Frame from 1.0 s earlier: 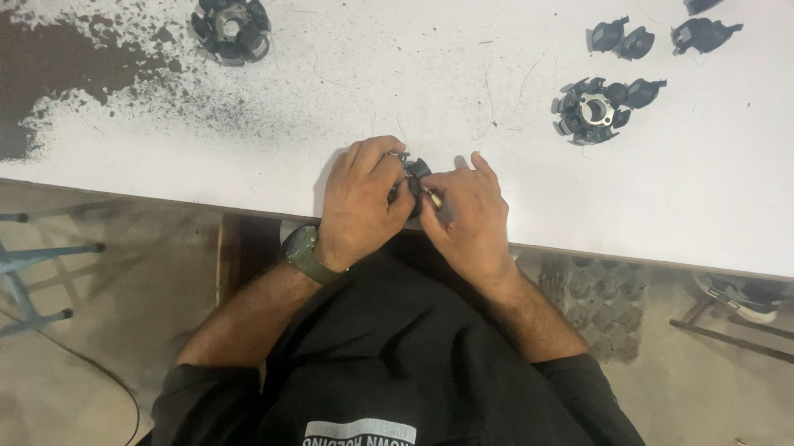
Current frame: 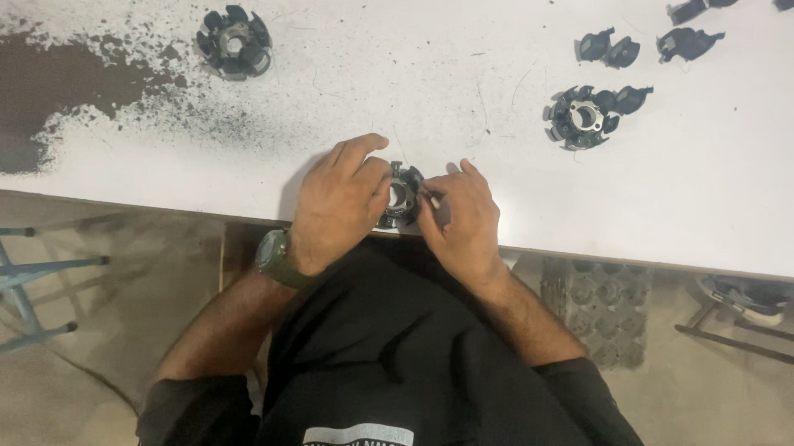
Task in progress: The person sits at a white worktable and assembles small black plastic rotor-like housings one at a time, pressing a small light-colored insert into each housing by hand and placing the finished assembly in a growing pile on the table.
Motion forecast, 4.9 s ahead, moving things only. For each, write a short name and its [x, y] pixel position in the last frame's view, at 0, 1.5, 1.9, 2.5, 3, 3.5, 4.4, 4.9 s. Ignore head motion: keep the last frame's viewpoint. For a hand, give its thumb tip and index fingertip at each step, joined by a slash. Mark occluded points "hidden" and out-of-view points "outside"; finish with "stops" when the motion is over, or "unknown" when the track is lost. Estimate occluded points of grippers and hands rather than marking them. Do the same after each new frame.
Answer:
black round stator housing with metal center: [396, 196] [406, 200] [524, 136] stops
black round stator housing with metal center: [234, 43] [234, 43] [234, 43] [318, 87] [408, 199] stops
small blade with cream handle: [432, 199] [424, 205] [524, 169] [499, 177] [456, 191] [451, 203] [436, 215] [432, 212]
left hand: [387, 184]/[385, 173] [390, 206]/[393, 190] [288, 96]/[247, 28] [346, 122]/[311, 24] [403, 222]/[435, 158] [383, 209]/[377, 200] [403, 199]/[401, 188] [407, 201]/[400, 194]
right hand: [424, 197]/[428, 186] [423, 206]/[420, 193] [518, 170]/[529, 160] [497, 180]/[506, 167] [453, 189]/[460, 178] [440, 199]/[448, 190] [426, 213]/[434, 197] [424, 211]/[428, 195]

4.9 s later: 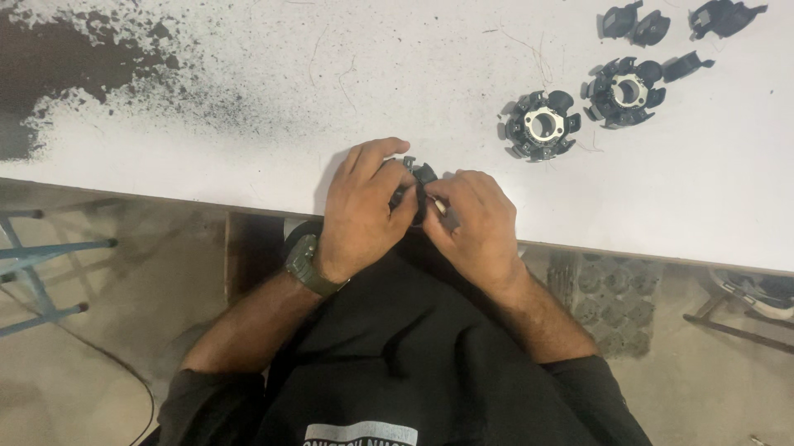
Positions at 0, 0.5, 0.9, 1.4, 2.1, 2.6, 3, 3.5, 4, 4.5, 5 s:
black round stator housing with metal center: [541, 125] [541, 125] [541, 125] [541, 125] [541, 125] [541, 125] [541, 125] [611, 113] [471, 146] outside hidden
black round stator housing with metal center: [409, 191] [396, 187] [390, 194] [402, 192] [400, 197] [390, 199] [431, 191] [674, 88] [527, 126] outside hidden
black round stator housing with metal center: [624, 92] [624, 92] [624, 92] [624, 92] [624, 92] [624, 92] [624, 92] [624, 92] [467, 152] outside hidden
small blade with cream handle: [438, 204] [435, 203] [445, 199] [440, 189] [427, 197] [416, 191] [554, 182] [703, 208] [747, 230] [751, 240] [746, 241]
left hand: [412, 192]/[405, 185] [402, 188]/[396, 186] [398, 183]/[389, 160] [392, 187]/[394, 174] [388, 182]/[384, 171] [386, 193]/[381, 179] [446, 228]/[442, 144] [619, 141]/[673, 48] [479, 177]/[519, 104] [706, 203]/outside [538, 161]/[571, 104]
right hand: [430, 203]/[434, 187] [426, 198]/[427, 188] [435, 193]/[439, 183] [431, 189]/[436, 175] [419, 197]/[419, 185] [413, 194]/[410, 186] [552, 191]/[571, 183] [697, 215]/[725, 214] [745, 238]/[768, 245] [744, 242]/[770, 253] [744, 244]/[765, 253]

